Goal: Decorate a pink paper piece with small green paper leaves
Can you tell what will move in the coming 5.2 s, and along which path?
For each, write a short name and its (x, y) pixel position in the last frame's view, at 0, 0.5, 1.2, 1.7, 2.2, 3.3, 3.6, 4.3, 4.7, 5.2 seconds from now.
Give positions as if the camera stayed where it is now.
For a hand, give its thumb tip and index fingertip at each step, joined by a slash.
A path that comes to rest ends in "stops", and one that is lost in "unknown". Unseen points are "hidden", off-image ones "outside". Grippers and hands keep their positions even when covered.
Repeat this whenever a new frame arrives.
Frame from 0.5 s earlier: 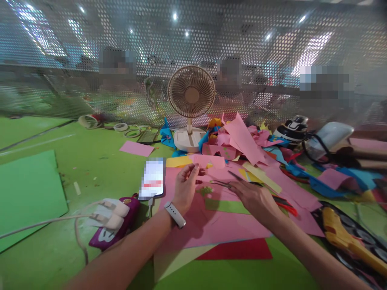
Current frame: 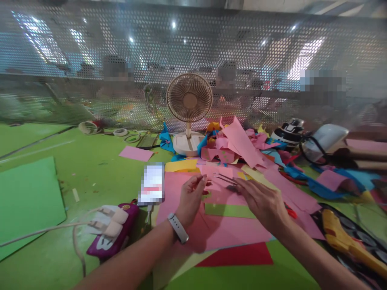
small pink paper piece on a stem: (204, 175) (198, 172) (199, 174) (200, 174) (200, 175) (208, 177) (212, 178) stops
metal tweezers: (230, 180) (227, 190) (223, 202) (223, 203) (224, 203) (231, 183) (233, 182) stops
left hand: (208, 178)/(210, 180) (200, 171)/(201, 171) (202, 173)/(204, 175) (202, 174)/(204, 175) (203, 174)/(204, 175) (212, 180)/(213, 182) (214, 183)/(217, 184) (216, 185)/(219, 189) stops

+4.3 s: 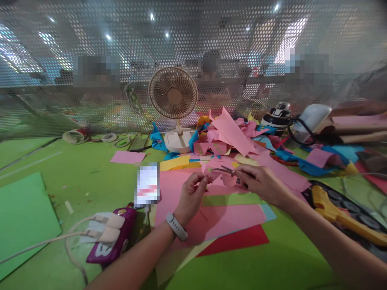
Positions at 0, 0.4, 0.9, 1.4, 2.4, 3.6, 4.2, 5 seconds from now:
small pink paper piece on a stem: (207, 173) (207, 173) (205, 172) (202, 171) (199, 170) (199, 171) (201, 172) (206, 174)
metal tweezers: (227, 171) (228, 171) (226, 172) (225, 175) (222, 178) (222, 178) (223, 179) (227, 177)
small green paper leaf: (210, 172) (211, 172) (209, 172) (206, 174) (203, 176) (203, 177) (205, 179) (210, 178)
right hand: (237, 173)/(236, 180) (236, 173)/(234, 178) (237, 174)/(232, 177) (234, 177)/(231, 180) (230, 179)/(231, 188) (231, 180)/(229, 188) (232, 180)/(231, 188) (236, 177)/(238, 185)

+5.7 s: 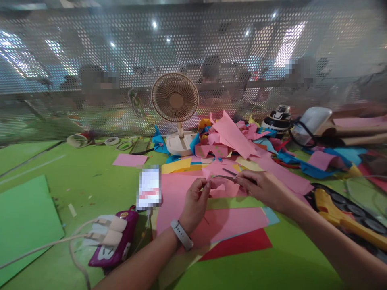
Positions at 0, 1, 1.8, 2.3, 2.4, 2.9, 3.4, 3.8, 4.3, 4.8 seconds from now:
small pink paper piece on a stem: (209, 177) (216, 183) (224, 184) (225, 183) (225, 183) (225, 183) (221, 184) (222, 186) (217, 184) (218, 188)
metal tweezers: (229, 178) (236, 164) (228, 170) (227, 171) (227, 171) (228, 171) (224, 174) (223, 175) (224, 172) (228, 170)
small green paper leaf: (212, 180) (220, 183) (227, 184) (227, 184) (227, 184) (227, 183) hidden hidden hidden hidden
left hand: (211, 184)/(215, 187) (218, 188)/(222, 195) (223, 194)/(226, 200) (222, 193)/(226, 199) (223, 193)/(226, 199) (223, 193)/(226, 199) (216, 186)/(208, 173) (221, 190)/(210, 175) (214, 185)/(213, 184) (218, 190)/(218, 192)
right hand: (238, 179)/(237, 186) (234, 177)/(237, 176) (229, 185)/(233, 181) (229, 185)/(230, 178) (229, 185)/(228, 177) (229, 185)/(227, 177) (227, 189)/(225, 180) (226, 189)/(224, 180) (227, 188)/(225, 178) (234, 177)/(231, 170)

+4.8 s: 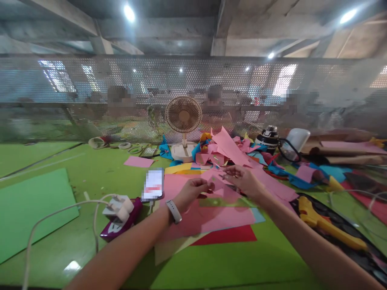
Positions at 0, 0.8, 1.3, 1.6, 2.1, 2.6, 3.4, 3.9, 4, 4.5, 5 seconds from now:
small pink paper piece on a stem: (212, 183) (193, 170) (188, 177) (190, 178) (191, 181) (194, 185) (199, 187) stops
yellow hot glue gun: (320, 223) (320, 223) (322, 217) (323, 214) (325, 208) (248, 185) (229, 199) stops
left hand: (211, 183)/(211, 187) (195, 171)/(195, 171) (189, 179)/(190, 177) (191, 183)/(192, 181) (192, 185)/(194, 183) (194, 187)/(196, 188) (200, 193)/(202, 191) stops
right hand: (225, 175)/(224, 171) (283, 205)/(277, 198) unknown

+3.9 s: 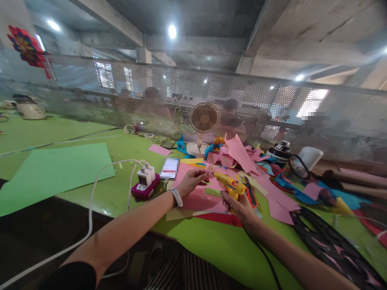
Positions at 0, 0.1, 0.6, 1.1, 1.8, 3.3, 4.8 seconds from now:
small pink paper piece on a stem: (209, 171) (209, 171) (209, 170) (209, 170) (209, 171) (200, 163) (199, 165)
yellow hot glue gun: (232, 185) (232, 185) (231, 186) (231, 186) (231, 186) (313, 226) (294, 205)
left hand: (208, 174)/(210, 176) (209, 175)/(210, 176) (209, 174)/(210, 176) (209, 174)/(210, 176) (210, 174)/(209, 176) (201, 164)/(201, 167) (199, 165)/(200, 169)
right hand: (222, 193)/(224, 196) (222, 193)/(224, 196) (222, 193)/(225, 196) (221, 193)/(225, 198) (220, 195)/(223, 198) (321, 242)/(323, 234) (237, 175)/(237, 177)

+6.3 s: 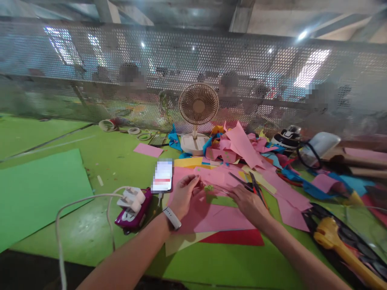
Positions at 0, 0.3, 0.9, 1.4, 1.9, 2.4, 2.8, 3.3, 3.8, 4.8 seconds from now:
small pink paper piece on a stem: (199, 176) (199, 177) (198, 177) (201, 175) (208, 180) (209, 180) (210, 180) (209, 180) (214, 186) (217, 192)
metal tweezers: (225, 189) (224, 189) (224, 189) (223, 193) (225, 190) (227, 190) (228, 190) (226, 190) (237, 184) (227, 190)
small green paper leaf: hidden hidden hidden (211, 188) (211, 185) (213, 181) (212, 180) (212, 180) (217, 185) hidden
left hand: (200, 178)/(200, 179) (199, 178)/(199, 179) (200, 178)/(200, 180) (204, 180)/(205, 181) (209, 184)/(211, 185) (212, 186)/(216, 187) (212, 186)/(214, 187) (210, 185)/(213, 187) (215, 189)/(218, 193) (220, 196)/(222, 198)
right hand: (231, 194)/(229, 195) (234, 195)/(228, 195) (236, 196)/(230, 196) (232, 196)/(233, 207) (234, 193)/(234, 203) (236, 192)/(236, 201) (236, 192)/(236, 202) (236, 194)/(236, 203) (235, 192)/(233, 191) (228, 196)/(231, 204)

